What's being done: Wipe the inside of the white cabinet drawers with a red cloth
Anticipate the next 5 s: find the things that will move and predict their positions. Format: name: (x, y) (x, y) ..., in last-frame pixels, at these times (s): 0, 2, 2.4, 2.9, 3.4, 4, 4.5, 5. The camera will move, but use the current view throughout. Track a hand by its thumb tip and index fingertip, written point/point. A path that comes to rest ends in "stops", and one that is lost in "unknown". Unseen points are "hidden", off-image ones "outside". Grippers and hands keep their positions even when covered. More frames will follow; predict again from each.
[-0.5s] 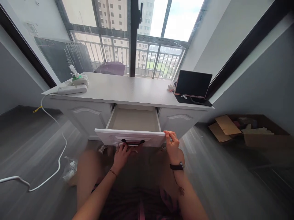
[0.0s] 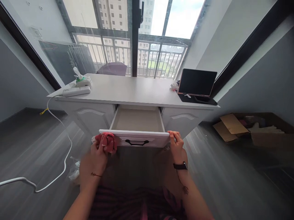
red cloth: hidden (127, 148) (129, 151) (132, 154) (132, 153) (140, 154) (137, 166) (137, 166)
white drawer with black handle: (136, 136) (136, 135) (136, 130) (136, 114) (136, 112) (139, 114) stops
right hand: (172, 133)/(168, 133) (150, 146)/(148, 141) (138, 140)/(136, 138) (138, 120)/(137, 120) (140, 122)/(140, 118) (148, 156)/(147, 154) (147, 159)/(145, 150) (140, 162)/(140, 154)

